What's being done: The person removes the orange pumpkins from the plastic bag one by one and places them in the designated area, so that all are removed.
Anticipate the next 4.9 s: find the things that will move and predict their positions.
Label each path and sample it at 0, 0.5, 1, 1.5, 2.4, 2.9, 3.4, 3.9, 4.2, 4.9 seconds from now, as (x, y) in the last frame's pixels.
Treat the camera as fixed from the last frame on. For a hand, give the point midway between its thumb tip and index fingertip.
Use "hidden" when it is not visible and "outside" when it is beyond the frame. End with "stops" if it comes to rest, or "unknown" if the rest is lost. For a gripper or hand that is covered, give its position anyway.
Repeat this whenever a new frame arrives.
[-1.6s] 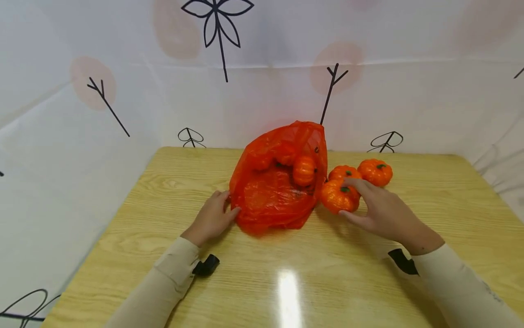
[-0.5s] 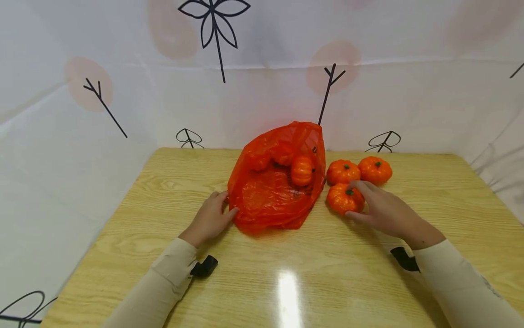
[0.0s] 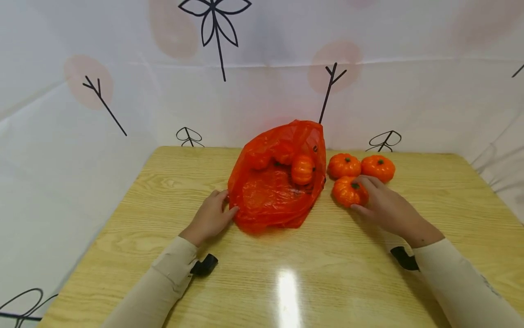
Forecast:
small orange pumpkin: (303, 169) (303, 169) (303, 169) (303, 169) (303, 169) (303, 171) (304, 171) (298, 176) (295, 179) (292, 186)
right hand: (361, 196) (362, 194) (359, 193) (346, 186) (317, 174) (306, 170) (308, 173) (305, 181) (303, 180) (300, 191)

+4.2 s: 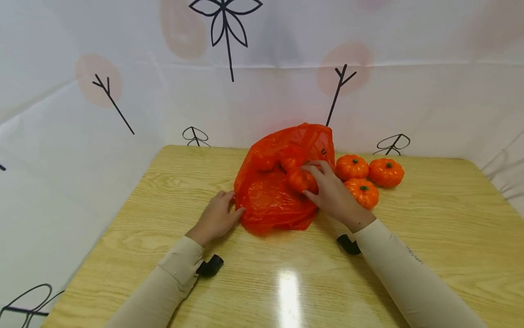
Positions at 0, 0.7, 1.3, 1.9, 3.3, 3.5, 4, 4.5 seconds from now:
small orange pumpkin: (302, 180) (298, 187) (299, 189) (302, 188) (335, 189) (345, 183) (365, 174) (379, 169)
right hand: (310, 182) (307, 192) (307, 195) (309, 190) (344, 192) (355, 185) (374, 175) (389, 169)

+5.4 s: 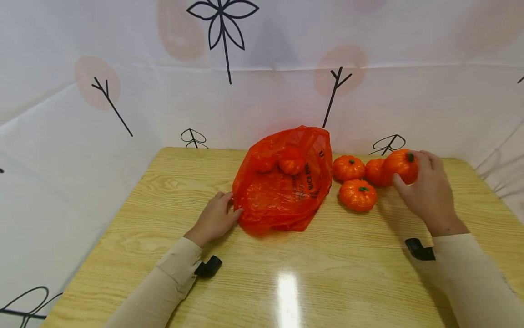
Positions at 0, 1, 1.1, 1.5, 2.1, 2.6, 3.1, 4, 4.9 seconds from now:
small orange pumpkin: (400, 168) (417, 174) (417, 175) (415, 181) (413, 184) (413, 185) (418, 186) stops
left hand: (248, 205) (248, 205) (248, 205) (248, 205) (248, 205) (248, 205) (248, 205) (248, 205) (259, 158)
right hand: (415, 163) (431, 172) (431, 174) (428, 179) (426, 182) (424, 182) (424, 171) (363, 171) (340, 180)

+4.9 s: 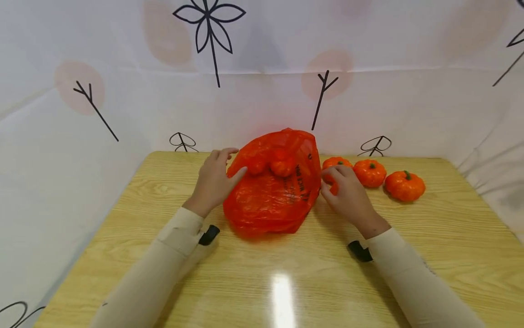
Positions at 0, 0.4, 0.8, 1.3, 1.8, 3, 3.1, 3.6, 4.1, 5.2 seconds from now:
small orange pumpkin: (282, 163) (282, 163) (282, 163) (281, 164) (280, 165) (277, 175) (281, 179) (298, 198) (303, 206) (316, 203)
left hand: (250, 161) (269, 151) (267, 130) (256, 118) (254, 123) (250, 140) (248, 143) stops
right hand: (330, 182) (322, 188) (298, 181) (281, 168) (278, 165) (283, 177) (287, 180) (303, 199) (307, 206) (322, 203)

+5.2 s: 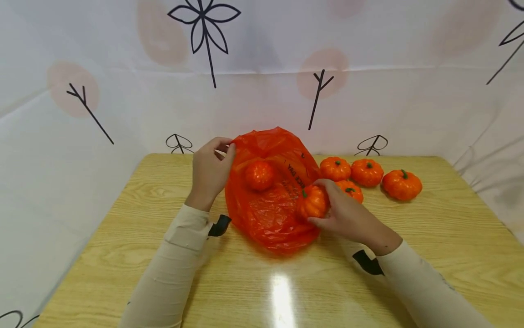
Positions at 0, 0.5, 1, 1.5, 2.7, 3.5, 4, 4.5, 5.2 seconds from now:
small orange pumpkin: (314, 202) (332, 185) (353, 177) (370, 176) (379, 189) (379, 192) stops
right hand: (320, 203) (337, 185) (357, 175) (377, 174) (385, 187) (384, 191) stops

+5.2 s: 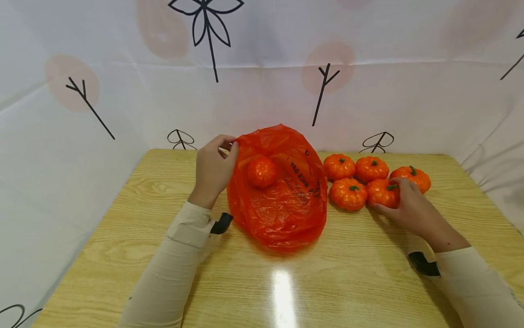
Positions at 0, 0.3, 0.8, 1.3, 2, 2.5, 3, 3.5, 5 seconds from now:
right hand: (390, 194) (391, 192) (383, 186) (367, 187) (328, 198) (304, 201) (297, 198) (281, 192) (270, 190)

